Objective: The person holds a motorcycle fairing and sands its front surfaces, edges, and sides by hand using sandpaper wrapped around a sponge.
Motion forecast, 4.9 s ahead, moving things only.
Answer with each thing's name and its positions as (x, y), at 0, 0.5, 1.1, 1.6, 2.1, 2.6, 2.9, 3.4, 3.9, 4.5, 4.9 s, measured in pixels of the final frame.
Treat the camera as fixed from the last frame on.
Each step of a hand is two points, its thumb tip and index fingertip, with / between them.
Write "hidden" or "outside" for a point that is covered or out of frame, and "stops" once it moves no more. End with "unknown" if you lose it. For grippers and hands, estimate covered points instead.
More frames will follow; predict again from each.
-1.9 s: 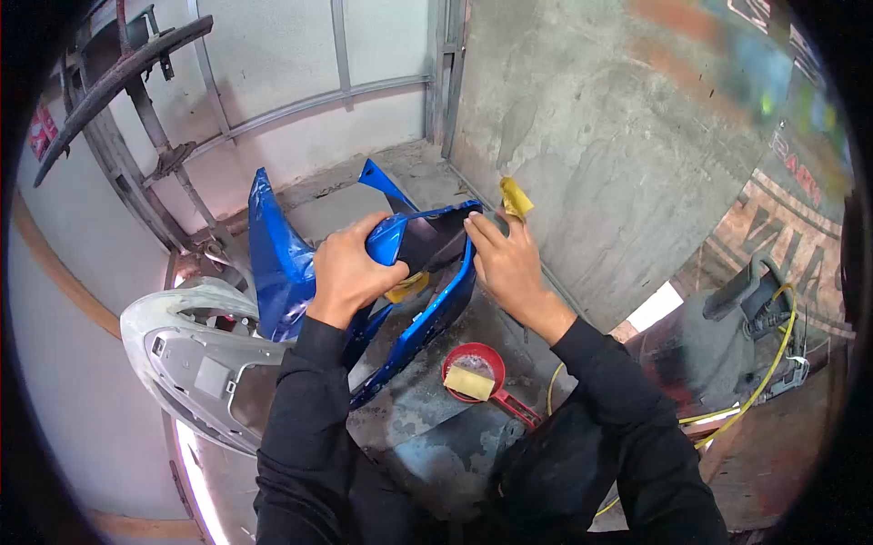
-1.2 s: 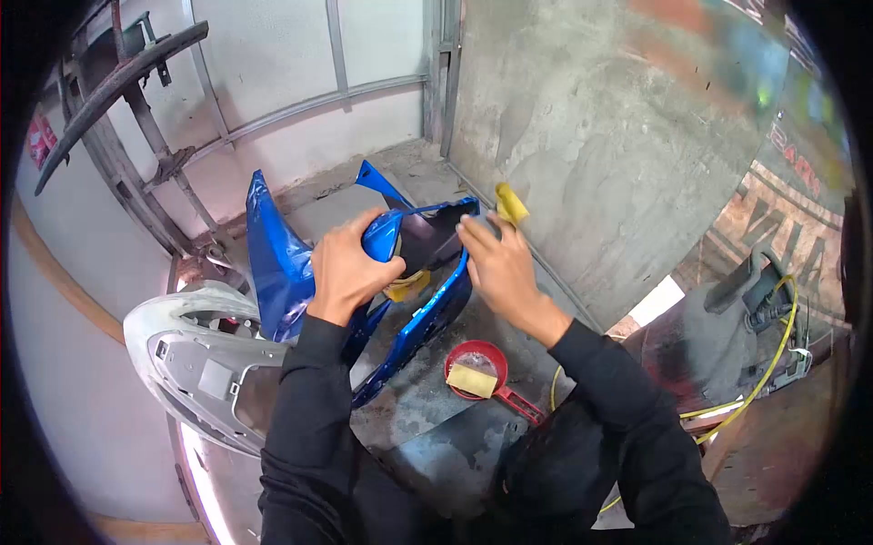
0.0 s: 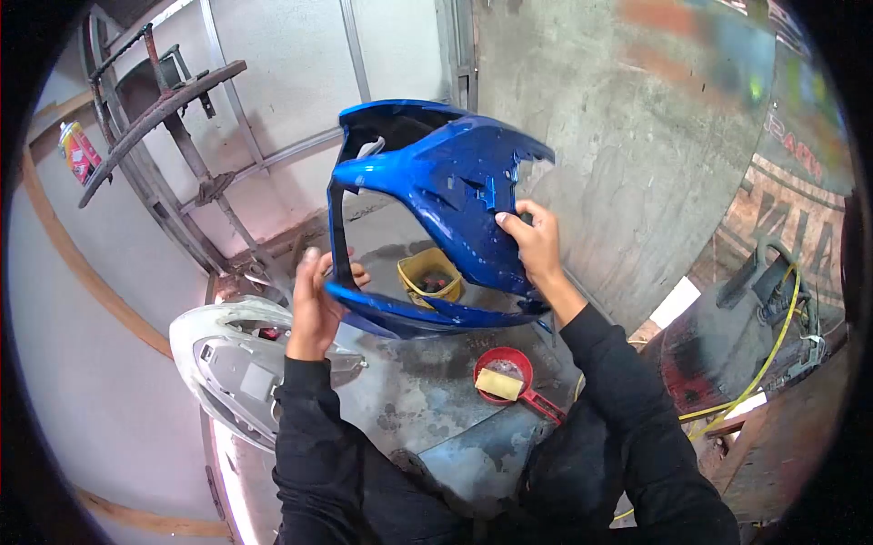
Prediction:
blue motorcycle fairing: (443, 204) (424, 223) (410, 246) (406, 241) (405, 245) (403, 241) stops
yellow-backed gray sandpaper: hidden hidden (499, 183) (481, 248) (455, 273) (455, 271) (457, 276) (460, 265) (477, 247) (460, 269) (480, 247)
left hand: (319, 251)/(349, 248) (319, 264)/(326, 248) (394, 273)/(379, 247) (402, 276)/(378, 247) (401, 275)/(381, 250) (402, 272)/(383, 246) (403, 272)/(383, 247) (401, 273)/(380, 248) (399, 274)/(377, 247) (402, 274)/(383, 248) (400, 275)/(376, 249)
right hand: (498, 216)/(499, 217) (478, 227)/(486, 210) (493, 231)/(474, 209) (461, 305)/(435, 277) (454, 320)/(420, 298) (447, 321)/(421, 300) (446, 325)/(419, 301) (454, 312)/(425, 286) (461, 307)/(432, 281) (445, 332)/(420, 309) (465, 306)/(436, 279)

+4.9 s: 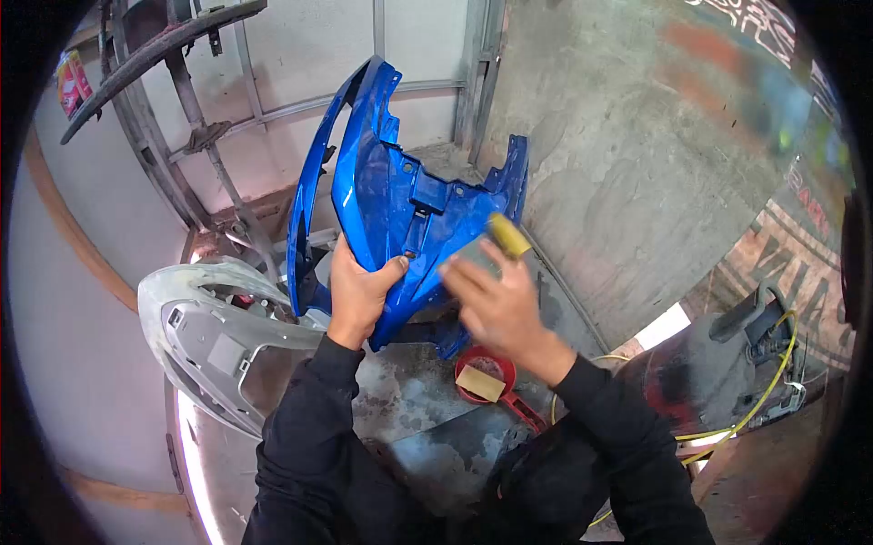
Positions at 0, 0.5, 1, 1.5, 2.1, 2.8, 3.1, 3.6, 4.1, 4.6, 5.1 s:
yellow-backed gray sandpaper: (498, 241) (498, 248) (502, 233) (530, 222) (507, 233) (529, 224) (502, 241) (543, 212) (543, 223) (542, 229) (532, 235)
right hand: (471, 303)/(446, 269) (467, 302)/(447, 266) (472, 295)/(446, 259) (490, 275)/(471, 240) (469, 290)/(452, 254) (487, 273)/(476, 236) (464, 304)/(444, 266) (506, 255)/(495, 218) (499, 268)/(487, 235) (507, 271)/(492, 236) (498, 284)/(483, 251)

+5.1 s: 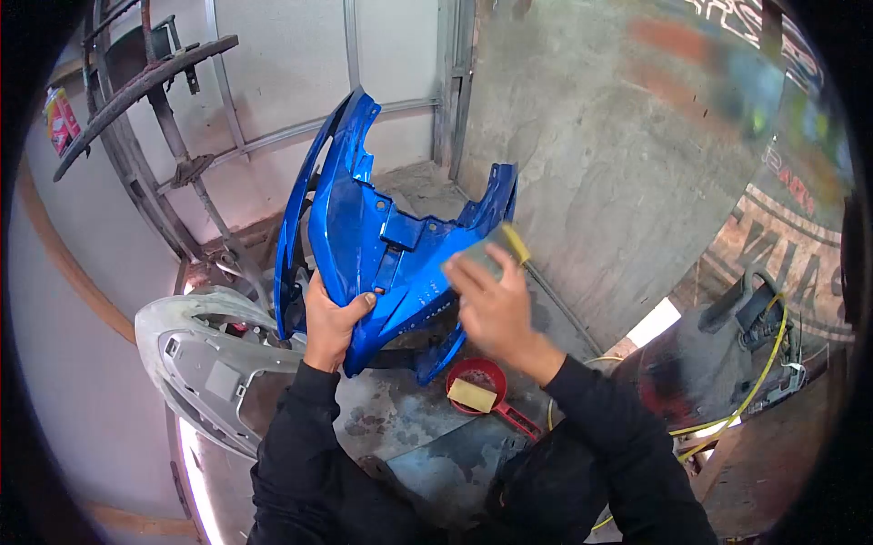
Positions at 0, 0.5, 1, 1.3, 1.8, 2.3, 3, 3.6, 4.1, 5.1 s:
blue motorcycle fairing: (391, 249) (395, 248) (396, 246) (396, 248) (393, 250) (395, 250) (393, 258) (397, 260) (392, 260) (408, 272)
yellow-backed gray sandpaper: (501, 248) (474, 271) (479, 254) (471, 267) (493, 251) (516, 233) (532, 230) (551, 218) (552, 221) hidden
left hand: (373, 293)/(352, 257) (377, 290)/(356, 256) (379, 287)/(360, 254) (382, 290)/(364, 257) (380, 287)/(360, 256) (377, 292)/(358, 258) (370, 297)/(351, 258) (363, 293)/(351, 250) (360, 292)/(349, 249) (393, 288)/(322, 239)
right hand: (471, 298)/(454, 268) (446, 326)/(427, 297) (446, 304)/(428, 274) (443, 320)/(423, 291) (457, 302)/(440, 274) (479, 274)/(471, 246) (502, 277)/(484, 251) (520, 265)/(505, 242) (521, 262)/(505, 245) (463, 247)/(473, 223)

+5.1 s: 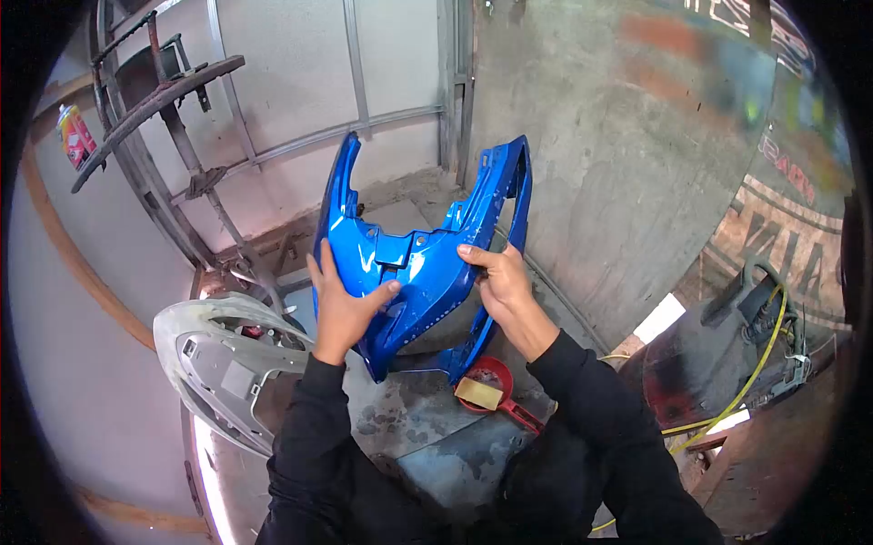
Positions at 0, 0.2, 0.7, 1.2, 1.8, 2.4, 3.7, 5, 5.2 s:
blue motorcycle fairing: (409, 272) (404, 275) (406, 268) (399, 274) (388, 303) (396, 301) stops
yellow-backed gray sandpaper: hidden hidden hidden (513, 228) (503, 234) (515, 235) (500, 262) (539, 235) (538, 241)
left hand: (396, 287)/(330, 244) (434, 316)/(390, 233) (434, 312)/(410, 232) (413, 323)/(399, 234) (403, 356)/(405, 274) (406, 356)/(412, 276) stops
right hand: (459, 248)/(469, 225) (444, 256)/(456, 229) (445, 260)/(454, 231) (536, 223)/(523, 202) (486, 287)/(462, 261) (481, 286)/(467, 261) (472, 313)/(452, 291) (499, 272)/(493, 247) (499, 268)/(494, 240)

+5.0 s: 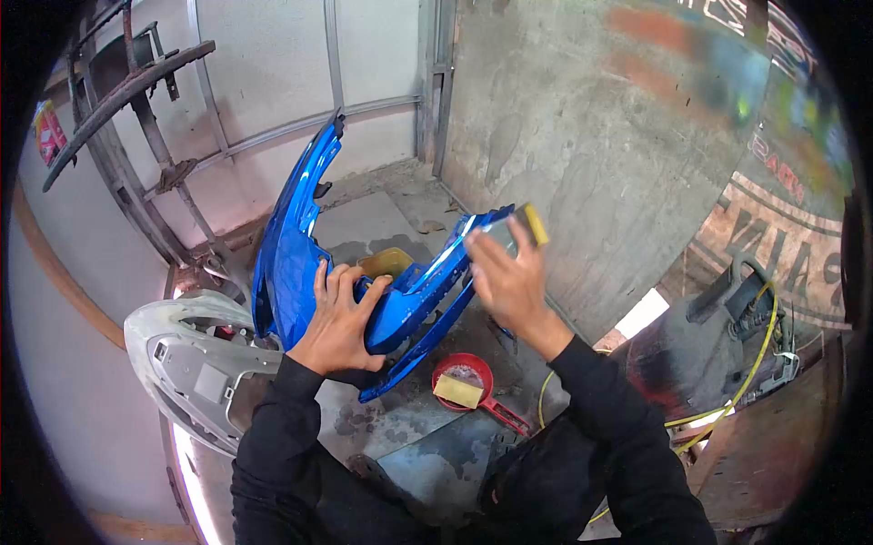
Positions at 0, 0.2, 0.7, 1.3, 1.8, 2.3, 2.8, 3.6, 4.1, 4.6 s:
yellow-backed gray sandpaper: (521, 229) (520, 234) (513, 244) (518, 231) (513, 237) (513, 239) (516, 237) (538, 209) (538, 213) (532, 215)
right hand: (478, 268)/(472, 241) (478, 264)/(474, 233) (471, 267)/(473, 233) (473, 258)/(479, 228) (470, 259)/(479, 228) (469, 261)/(476, 232) (475, 269)/(472, 234) (512, 247)/(491, 224) (518, 252)/(491, 226) (509, 255)/(490, 233)

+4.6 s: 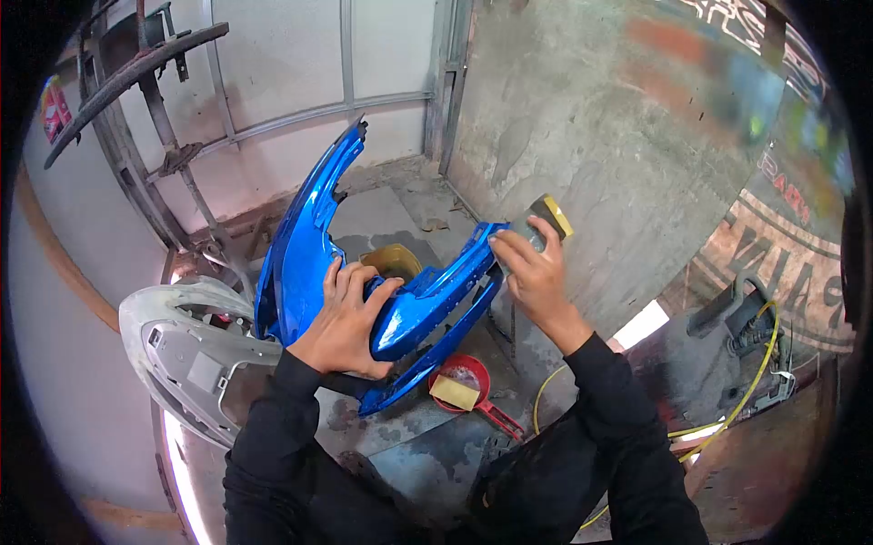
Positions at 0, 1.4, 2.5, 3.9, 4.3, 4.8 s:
blue motorcycle fairing: (374, 297) (375, 290) (388, 285) (381, 290) (379, 289) (371, 280)
yellow-backed gray sandpaper: (543, 219) (502, 239) (459, 252) (460, 292) (463, 289) (444, 308)
left hand: (388, 366)/(398, 280) (399, 351)/(398, 265) (425, 327)/(407, 238) (394, 223)/(387, 223) (384, 217)/(379, 223) (373, 211)/(368, 217)
right hand: (517, 259)/(500, 236) (471, 288)/(451, 260) (445, 309)/(418, 288) (443, 354)/(425, 328) (440, 347)/(420, 317) (434, 351)/(411, 335)

